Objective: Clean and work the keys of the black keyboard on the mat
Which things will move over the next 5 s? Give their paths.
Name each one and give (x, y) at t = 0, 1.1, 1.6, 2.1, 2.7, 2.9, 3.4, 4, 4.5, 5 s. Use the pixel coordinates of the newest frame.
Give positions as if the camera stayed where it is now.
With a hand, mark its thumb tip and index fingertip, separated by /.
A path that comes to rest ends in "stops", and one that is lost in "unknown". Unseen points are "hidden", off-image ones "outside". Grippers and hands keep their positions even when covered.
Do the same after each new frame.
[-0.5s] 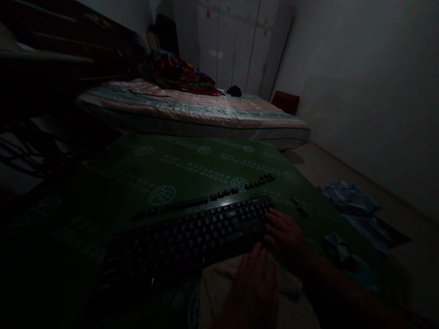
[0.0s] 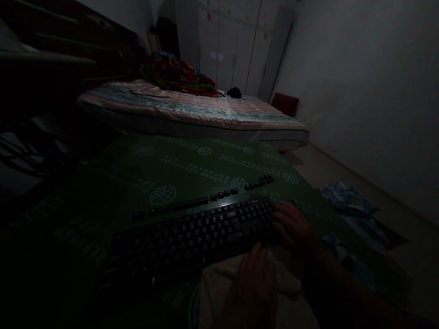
small black keycap: (261, 178) (261, 178) (261, 178) hidden hidden hidden hidden hidden (255, 175) (271, 203)
left hand: (273, 283)/(274, 264) (270, 283)/(272, 264) (270, 279)/(272, 265) (270, 277)/(270, 269) (268, 274)/(268, 262) (268, 276)/(268, 263) (267, 275)/(266, 258) (268, 274)/(266, 257) (267, 278)/(269, 264) (274, 282)/(274, 266)
right hand: (276, 225)/(272, 218) (284, 214)/(280, 217) (272, 188)/(269, 189) (263, 177)/(265, 181) (262, 177)/(263, 178) (259, 177)/(261, 177) (254, 177)/(258, 179) (256, 180)/(255, 180) (257, 180)/(255, 179) (275, 217)/(273, 215)

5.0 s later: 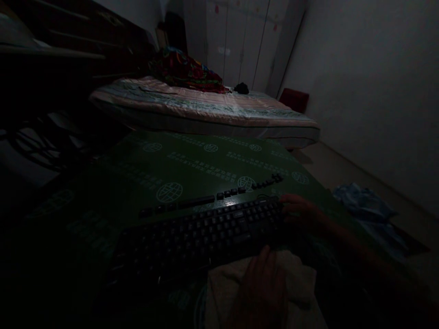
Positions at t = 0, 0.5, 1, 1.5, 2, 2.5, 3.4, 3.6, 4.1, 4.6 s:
right hand: (285, 218)/(282, 216) (282, 226)/(278, 224) (283, 227)/(280, 226) (283, 228)/(279, 225) (284, 231)/(277, 226) (283, 233)/(277, 228) (289, 230)/(284, 222) (303, 223)/(298, 217) (303, 227)/(297, 223) (301, 226)/(296, 225)

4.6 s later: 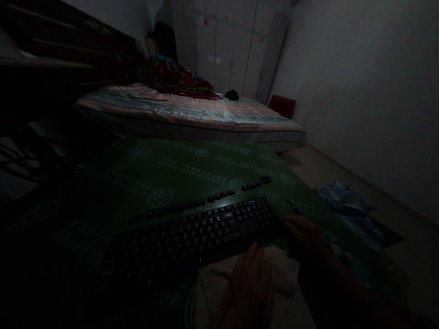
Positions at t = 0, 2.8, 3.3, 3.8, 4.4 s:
small black keycap: (263, 177) hidden hidden (259, 174) (271, 206)
left hand: (269, 286)/(270, 265) (267, 276)/(266, 270) (265, 273)/(266, 265) (265, 274)/(267, 268) (270, 283)/(270, 265)
right hand: (287, 223)/(283, 223) (260, 179)/(262, 175) (262, 179)/(260, 177) (260, 176)/(258, 176) (277, 217)/(271, 216)

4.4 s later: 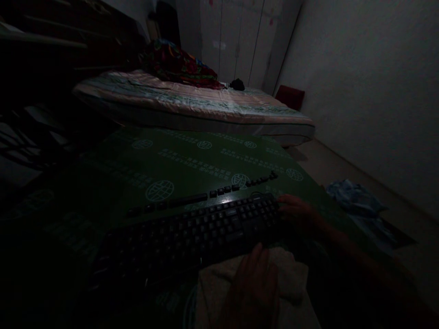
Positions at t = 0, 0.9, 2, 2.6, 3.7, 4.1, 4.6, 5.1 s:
right hand: (283, 215)/(276, 214) (282, 223)/(277, 219) (283, 223)/(276, 219) (284, 230)/(276, 219) (284, 232)/(278, 222) (283, 230)/(278, 222) (296, 219)/(291, 215) (295, 221)/(289, 218)

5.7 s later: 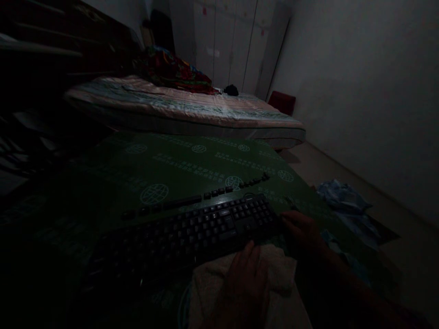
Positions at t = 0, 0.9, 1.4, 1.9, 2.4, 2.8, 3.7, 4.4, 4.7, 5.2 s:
small black keycap: (265, 174) (265, 174) (265, 174) (265, 174) (265, 174) (263, 173) (273, 186) (277, 214) (275, 216) (275, 217)
right hand: (284, 220)/(279, 219) (283, 217)/(278, 219) (283, 216)/(277, 217) (279, 197)/(273, 195) (272, 180)/(265, 171) (271, 179)/(262, 173) (276, 192)/(274, 186) (283, 227)/(275, 215) (284, 226)/(273, 217) (284, 226)/(272, 218)

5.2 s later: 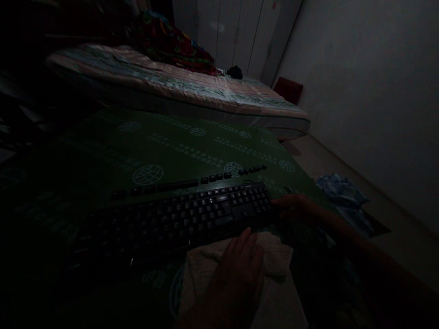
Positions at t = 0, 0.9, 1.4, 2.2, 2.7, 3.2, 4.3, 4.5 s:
right hand: (281, 215)/(269, 206) (281, 216)/(270, 213) (282, 218)/(267, 209) (275, 211)/(275, 213) (273, 210)/(281, 215) (276, 212)/(284, 215) stops

